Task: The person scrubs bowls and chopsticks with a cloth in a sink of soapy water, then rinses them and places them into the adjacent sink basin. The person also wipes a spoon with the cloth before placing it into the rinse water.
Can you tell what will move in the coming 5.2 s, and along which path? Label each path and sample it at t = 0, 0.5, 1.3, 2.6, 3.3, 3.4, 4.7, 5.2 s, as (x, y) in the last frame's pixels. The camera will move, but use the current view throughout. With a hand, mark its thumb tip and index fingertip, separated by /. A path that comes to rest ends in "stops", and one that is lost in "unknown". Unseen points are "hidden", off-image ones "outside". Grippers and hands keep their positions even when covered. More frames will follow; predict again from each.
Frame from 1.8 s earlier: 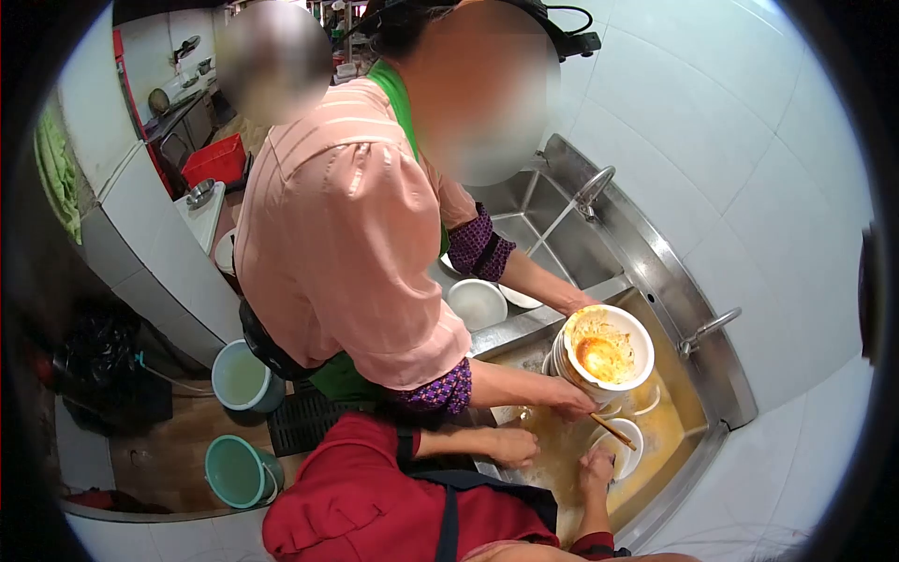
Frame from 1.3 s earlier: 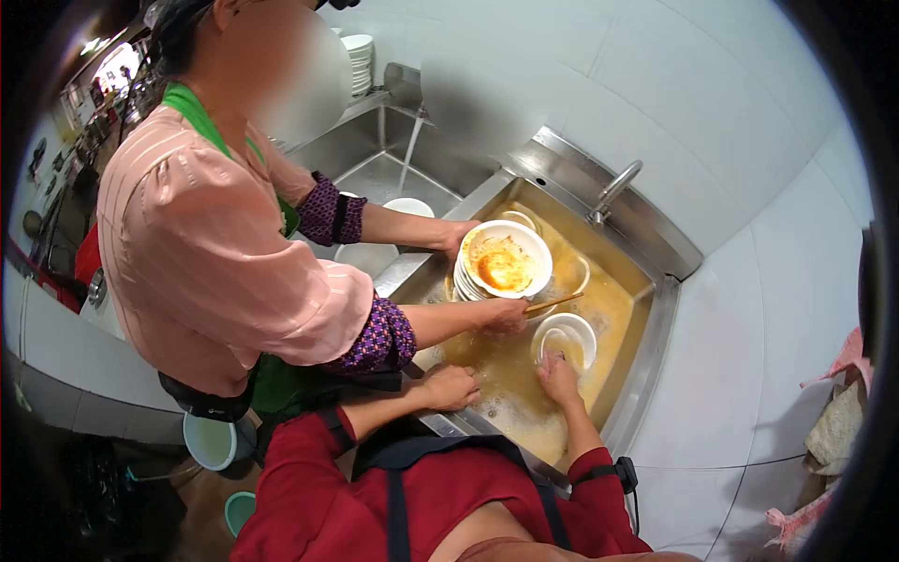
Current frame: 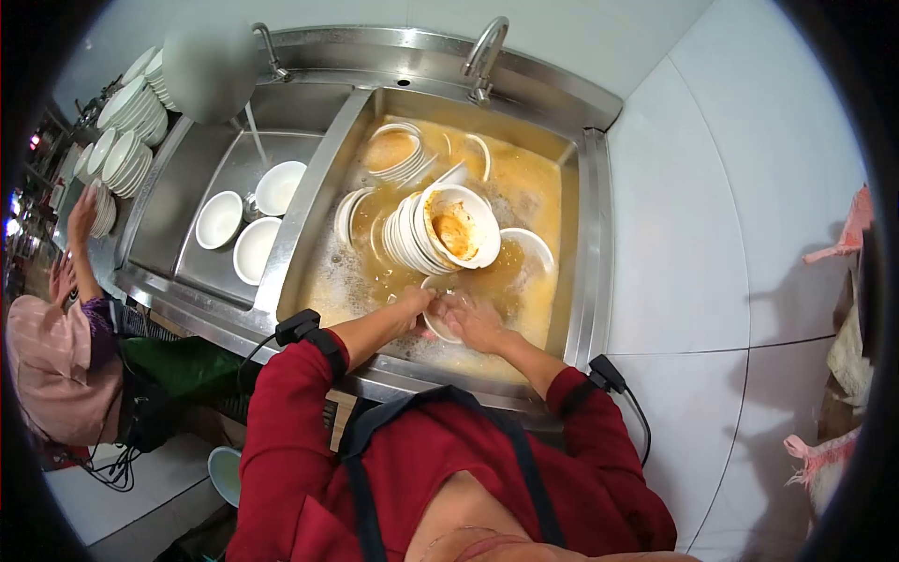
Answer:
small white bowl: (442, 309) (437, 329) (444, 316) (476, 267) (432, 232) (420, 222) (417, 223) (405, 235)
sauce-stained white bowl: (461, 226) (461, 226) (461, 226) (446, 314) (468, 326) stops
stack of white bowls: (420, 233) (420, 233) (420, 233) (396, 267) (426, 298) stops
pink dishcloth: (452, 308) (434, 324) (486, 329) (513, 291) (461, 254) (449, 243) (454, 250) (405, 222)
wooden chopsticks: (447, 213) (447, 213) (447, 270) hidden hidden hidden hidden hidden
left hand: (435, 292)/(440, 297) (441, 287)/(444, 311) (434, 260)/(440, 257) (417, 307)/(424, 255) (385, 282)/(403, 251) (379, 262)/(396, 231) (409, 208)/(412, 201) (396, 197)/(410, 214)
right hand: (448, 326)/(444, 314) (439, 335)/(437, 331) (471, 320)/(468, 313) (501, 278)/(498, 242) (451, 232)/(463, 235) (445, 222)/(460, 224) (445, 224)/(457, 212) (390, 230)/(391, 206)

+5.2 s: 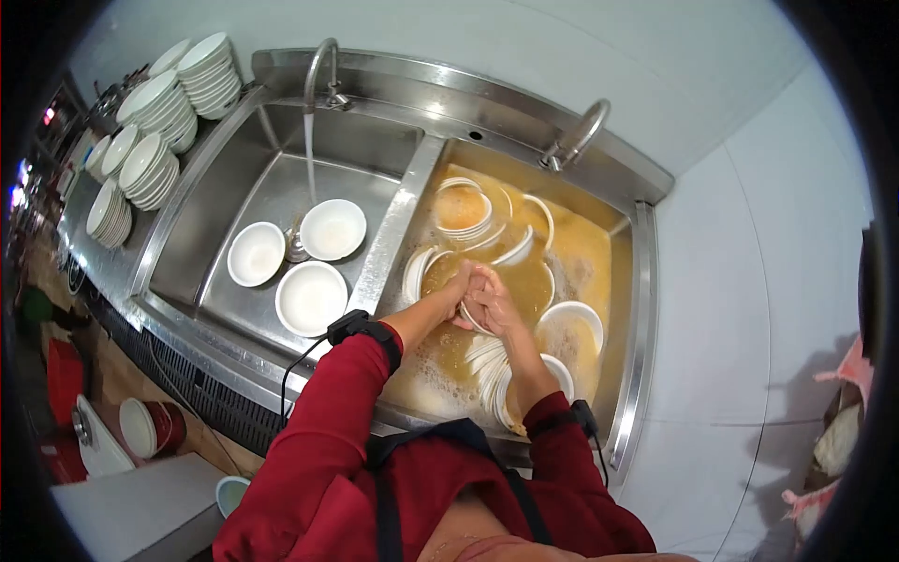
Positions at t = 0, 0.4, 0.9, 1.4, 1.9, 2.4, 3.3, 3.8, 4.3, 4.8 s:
small white bowl: (479, 305) (482, 284) (489, 285) (492, 266) (497, 295) (480, 288) (495, 292) (513, 303) (484, 277) (514, 280)
pink dishcloth: (479, 291) (504, 301) (525, 302) (507, 310) (519, 310) (514, 295) (516, 300) (535, 325) (519, 313) (503, 327)
left hand: (475, 268)/(484, 284) (470, 281)/(476, 257) (483, 270)/(494, 255) (478, 269)/(472, 257) (482, 261)/(482, 274) (472, 257)/(480, 262) (500, 297)/(504, 285) (504, 320)/(511, 311) (484, 263)/(478, 267) (508, 284)/(515, 271)
right hand: (464, 299)/(464, 272) (498, 281)/(509, 268) (519, 279)/(520, 279) (496, 282)/(495, 281) (496, 289)/(492, 280) (512, 288)/(517, 277) (517, 288)/(510, 280) (543, 275)/(518, 279) (512, 301)/(510, 298) (515, 279)/(494, 278)

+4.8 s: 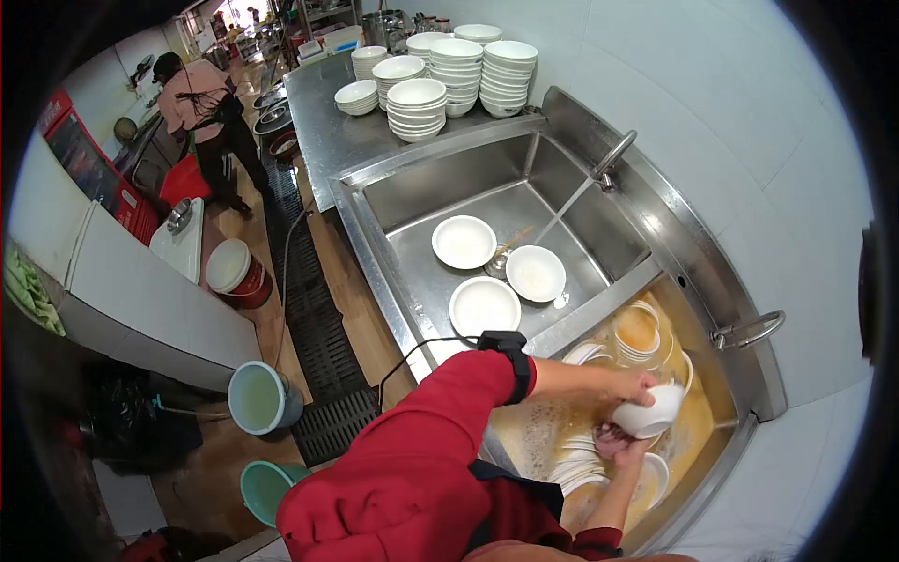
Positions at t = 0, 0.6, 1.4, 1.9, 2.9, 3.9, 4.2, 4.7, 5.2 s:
small white bowl: (649, 410) (561, 248) (538, 268) stops
sauce-stained white bowl: (586, 506) (586, 506) (591, 508) (601, 481) (618, 426) (608, 435) (622, 428) (649, 413) (623, 406)
pink dishcloth: (612, 440) (615, 462) (579, 497) (595, 475) (623, 431) (655, 397) (650, 431) (653, 445) (618, 437)
left hand: (650, 409)/(658, 403) (567, 243)/(566, 241) (641, 388)/(643, 383) (595, 466)/(585, 455) (631, 409)/(634, 404) (609, 409)/(623, 410) (619, 406)/(641, 400) (653, 391)/(668, 380) (639, 388)/(644, 377)
right hand: (648, 410)/(635, 399) (626, 447)/(626, 447) (561, 504)/(577, 499) (555, 517)/(571, 495) (603, 445)/(609, 432) (648, 414)/(663, 395) (644, 429)/(652, 418) (670, 428)/(665, 432) (616, 438)/(625, 431)

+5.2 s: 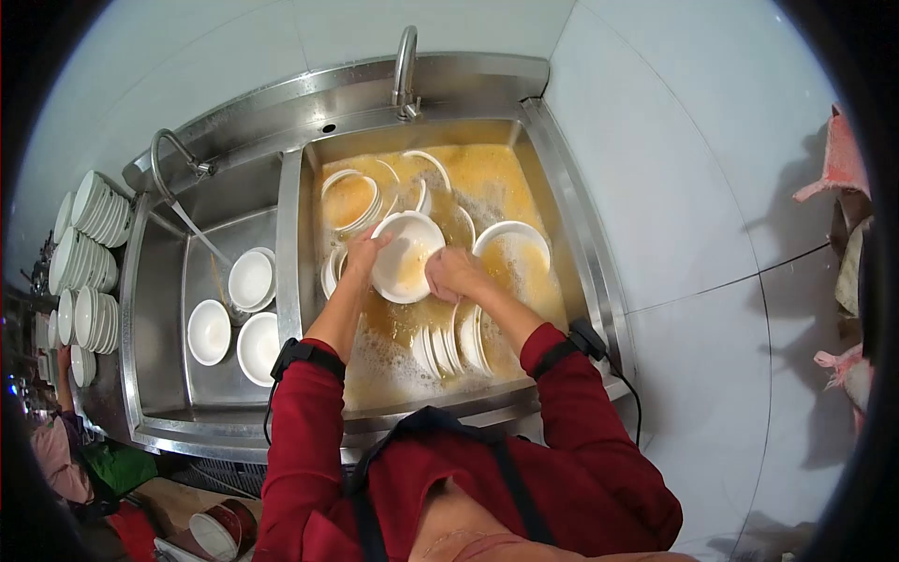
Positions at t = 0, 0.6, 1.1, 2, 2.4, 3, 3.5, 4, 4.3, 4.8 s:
sauce-stained white bowl: (406, 257) (412, 266) (418, 282) (399, 259) (406, 250) (408, 262) (418, 268) (384, 275) (384, 255) (392, 263)
pink dishcloth: (438, 274) (396, 284) (402, 287) (442, 242) (423, 247) (401, 254) (449, 254) (437, 274) (407, 255) (432, 269)
left hand: (390, 236)/(386, 222) (390, 245)/(394, 240) (395, 255)/(403, 261) (372, 256)/(378, 227) (383, 254)/(386, 222) (391, 241)/(391, 235) (385, 234)/(396, 254) (356, 247)/(365, 247) (378, 247)/(383, 242) (382, 253)/(386, 246)
right hand: (436, 279)/(437, 262) (394, 304)/(389, 297) (399, 293)/(392, 288) (446, 235)/(444, 220) (419, 236)/(431, 231) (386, 264)/(393, 258) (432, 231)/(417, 241) (438, 278)/(436, 268) (411, 263)/(408, 246) (426, 263)/(420, 266)

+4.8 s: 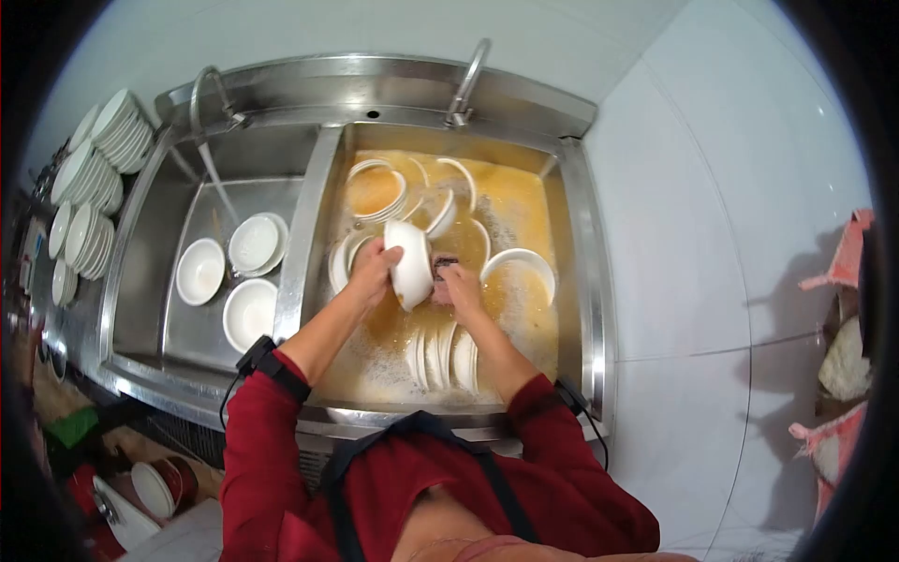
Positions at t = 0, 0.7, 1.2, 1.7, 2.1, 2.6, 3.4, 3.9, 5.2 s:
sauce-stained white bowl: (407, 263) (270, 176) (235, 198) (232, 211) (217, 213) stops
large white bowl: (471, 361) (471, 361) (471, 361) (471, 361) (472, 356) (472, 368) (515, 305) (447, 274) (436, 244)
pink dishcloth: (444, 278) (423, 318) (521, 332) (504, 339) hidden hidden (530, 338) (446, 274) (431, 273)
left hand: (402, 251)/(406, 245) (252, 178)/(263, 165) (235, 198)/(230, 194) (250, 201)/(248, 182) (473, 322)/(476, 308) (480, 347)/(475, 337) (489, 276)/(486, 280) (425, 252)/(426, 256) (412, 235)/(428, 203)
right hand: (440, 271)/(433, 272) (423, 298)/(421, 304) (531, 317)/(530, 329) (500, 340)/(509, 334) (483, 343)/(489, 340) (477, 351)/(487, 350) (513, 302)/(511, 297) (453, 291)/(452, 259) (443, 263)/(439, 258)

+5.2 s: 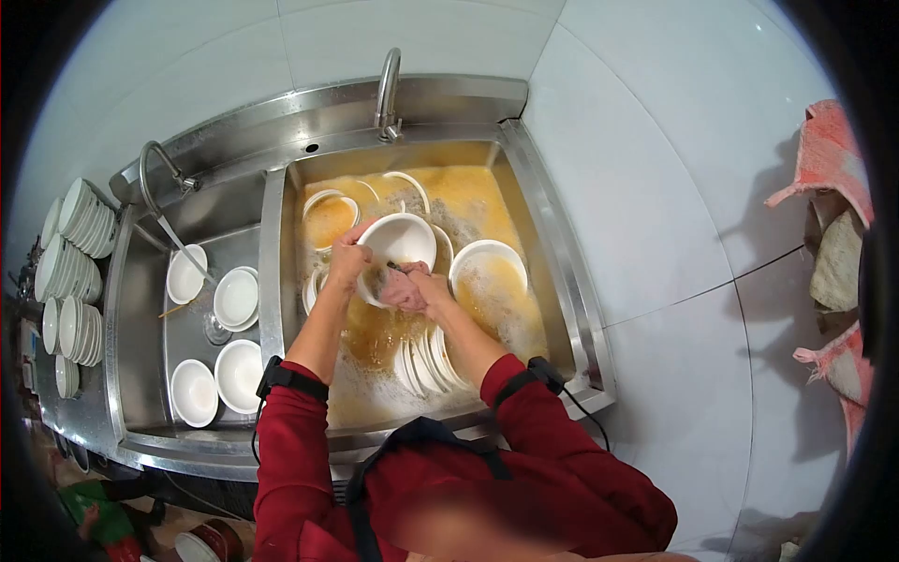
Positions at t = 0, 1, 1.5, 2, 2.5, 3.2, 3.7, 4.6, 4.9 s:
large white bowl: (396, 259) (393, 229) (381, 260) (392, 282) (396, 286) (395, 290) (372, 297) (383, 301) (376, 294)
pink dishcloth: (400, 287) (384, 284) (410, 294) (385, 293) (393, 275) (436, 278) (412, 287) (364, 275) (426, 285)
left hand: (369, 256)/(378, 222) (364, 254)/(363, 227) (361, 256)/(361, 236) (365, 271)/(364, 265) (381, 273)/(384, 278) (352, 266)/(375, 272) (332, 281)/(344, 277) (383, 289)/(382, 282) (362, 303)/(371, 288)
right hand: (409, 274)/(405, 270) (390, 258)/(383, 258) (406, 268)/(416, 273) (377, 300)/(374, 297) (378, 288)/(375, 268) (417, 246)/(396, 254) (416, 282)/(414, 282) (368, 266)/(364, 256) (402, 268)/(401, 267)

